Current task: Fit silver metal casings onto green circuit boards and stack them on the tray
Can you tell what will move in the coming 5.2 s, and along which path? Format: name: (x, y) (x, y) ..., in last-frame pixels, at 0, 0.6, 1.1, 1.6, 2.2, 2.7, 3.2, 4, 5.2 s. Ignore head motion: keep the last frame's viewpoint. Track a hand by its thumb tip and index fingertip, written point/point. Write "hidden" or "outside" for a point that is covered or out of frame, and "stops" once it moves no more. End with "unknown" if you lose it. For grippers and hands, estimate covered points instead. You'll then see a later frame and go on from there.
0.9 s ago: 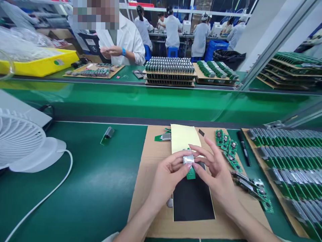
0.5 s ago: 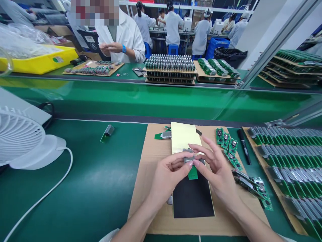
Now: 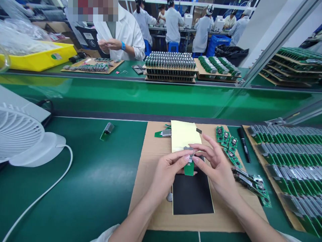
green circuit board with silver casing: (189, 161) (178, 144) (183, 149) (186, 153) (187, 154) (187, 155) (188, 156) (186, 156) (189, 158)
small black tape strip: (199, 130) (188, 151) (194, 153) (188, 157) (188, 158) (187, 157) (188, 157) (187, 158) (190, 160)
left hand: (191, 155)/(195, 150) (188, 153)/(186, 153) (193, 157)/(189, 146) (196, 162)/(184, 137) (195, 159)/(185, 139) (193, 157)/(186, 140) (193, 157)/(186, 140) (192, 158)/(185, 145) (190, 158)/(188, 145)
right hand: (195, 156)/(202, 135) (198, 155)/(195, 153) (201, 153)/(201, 158) (193, 155)/(194, 163) (192, 155)/(193, 162) (192, 155)/(193, 163) (192, 156)/(193, 164) (193, 158)/(199, 156) (193, 157)/(193, 156)

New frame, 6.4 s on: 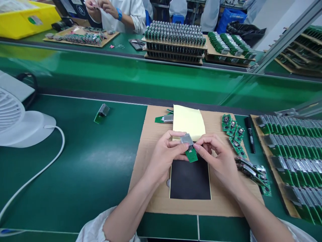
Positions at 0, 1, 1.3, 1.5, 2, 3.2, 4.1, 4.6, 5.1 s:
left hand: (192, 143)/(185, 136) (188, 138)/(188, 127) (197, 147)/(191, 127) (199, 147)/(191, 128) (199, 145)/(192, 129) (197, 146)/(189, 133) (195, 146)/(195, 128) (195, 149)/(195, 131) (199, 150)/(193, 128)
right hand: (196, 145)/(195, 148) (198, 144)/(199, 150) (199, 142)/(199, 149) (198, 142)/(198, 149) (198, 142)/(198, 150) (197, 143)/(202, 147) (197, 145)/(198, 147) (197, 146)/(199, 150) (195, 147)/(196, 148)

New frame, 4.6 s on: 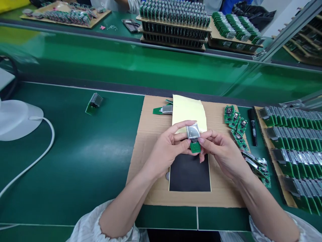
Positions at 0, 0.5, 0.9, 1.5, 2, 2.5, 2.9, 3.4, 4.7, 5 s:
green circuit board with silver casing: (194, 137) (193, 136) (194, 137) (195, 137) (193, 139) (98, 107) (92, 99) (86, 95) stops
yellow backing sheet with black tape: (190, 145) (190, 145) (190, 145) (190, 145) (190, 145) (190, 145) (190, 145) (187, 146) (195, 153) (194, 153)
left hand: (195, 141)/(196, 123) (200, 142)/(194, 120) (201, 142)/(196, 124) (195, 139)/(196, 122) (195, 140)/(194, 123) (108, 108)/(106, 106) (103, 99)/(96, 93) (150, 112)/(142, 109) (190, 138)/(179, 153) (190, 137)/(179, 153)
right hand: (198, 138)/(199, 143) (195, 140)/(197, 141) (196, 141)/(200, 142) (199, 137)/(200, 142) (199, 137)/(198, 140) (208, 133)/(204, 131) (209, 130)/(206, 130) (206, 128)/(204, 126) (197, 138)/(196, 142) (195, 138)/(196, 142)

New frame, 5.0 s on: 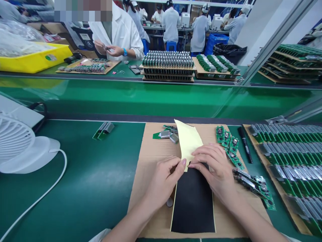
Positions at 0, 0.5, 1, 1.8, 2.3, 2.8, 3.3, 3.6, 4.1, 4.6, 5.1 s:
green circuit board with silver casing: (247, 178) (247, 178) (247, 178) (247, 178) (247, 178) (247, 178) (247, 178) (251, 161) (178, 153) (181, 156) (184, 159)
yellow backing sheet with black tape: (193, 175) (193, 176) (195, 175) (195, 173) (196, 170) (187, 158) (181, 170) stops
small black tape strip: hidden hidden (195, 166) (195, 163) (197, 160) (247, 125) (227, 134) (215, 140) (196, 149) (195, 154) (186, 163)
left hand: (186, 160)/(178, 176) (188, 162)/(182, 178) (187, 160)/(178, 177) (193, 170)/(195, 170) (195, 169)/(197, 157) (180, 153)/(173, 137) (180, 156)/(184, 149) (190, 162)/(194, 158) (176, 150)/(174, 137) (186, 162)/(180, 138) (191, 169)/(184, 140)
right hand: (191, 160)/(192, 164) (192, 160)/(193, 164) (196, 160)/(196, 162) (200, 156)/(197, 161) (201, 156)/(199, 160) (249, 142)/(252, 134) (261, 178)/(257, 158) (259, 171)/(265, 150) (201, 160)/(202, 153) (201, 153)/(200, 157) (192, 161)/(193, 169)

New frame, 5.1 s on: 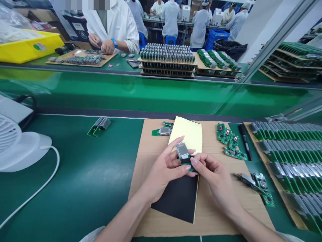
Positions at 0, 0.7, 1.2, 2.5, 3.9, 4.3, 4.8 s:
right hand: (193, 159)/(194, 167) (192, 159)/(192, 166) (192, 158)/(193, 165) (194, 158)/(191, 159) (194, 159)/(198, 168) (193, 158)/(195, 165) (193, 160)/(196, 168)

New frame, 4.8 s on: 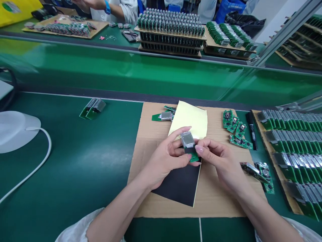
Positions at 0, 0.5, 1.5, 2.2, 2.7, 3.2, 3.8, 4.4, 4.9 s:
left hand: (196, 158)/(193, 127) (197, 156)/(193, 127) (200, 156)/(193, 128) (197, 155)/(193, 129) (196, 149)/(192, 129) (191, 144)/(187, 128) (193, 146)/(190, 127) (194, 150)/(196, 130) (195, 152)/(195, 130)
right hand: (197, 147)/(200, 155) (197, 145)/(197, 152) (196, 146)/(197, 152) (196, 146)/(197, 152) (195, 146)/(197, 152) (217, 134)/(218, 134) (198, 143)/(199, 140) (195, 146)/(195, 138) (196, 146)/(197, 138)

